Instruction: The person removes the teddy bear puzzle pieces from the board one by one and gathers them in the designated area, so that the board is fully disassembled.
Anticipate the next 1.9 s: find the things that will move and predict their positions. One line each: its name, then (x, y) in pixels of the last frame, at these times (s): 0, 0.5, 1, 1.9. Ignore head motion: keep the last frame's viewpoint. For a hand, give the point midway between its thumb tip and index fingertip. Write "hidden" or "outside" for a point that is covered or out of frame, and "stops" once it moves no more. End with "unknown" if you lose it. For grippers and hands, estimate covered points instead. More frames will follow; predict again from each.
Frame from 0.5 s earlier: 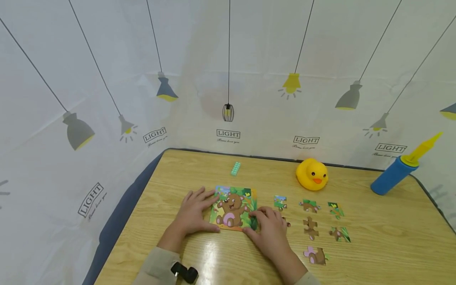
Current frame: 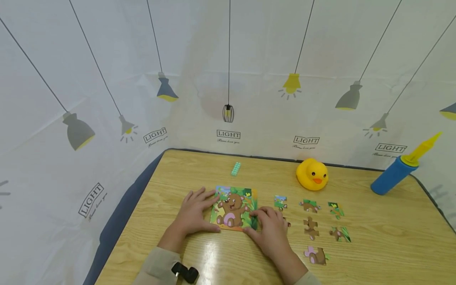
green leafy corner puzzle piece: (247, 220) (247, 220) (246, 221) (302, 246)
right hand: (246, 218) (246, 219) (247, 220) (302, 242)

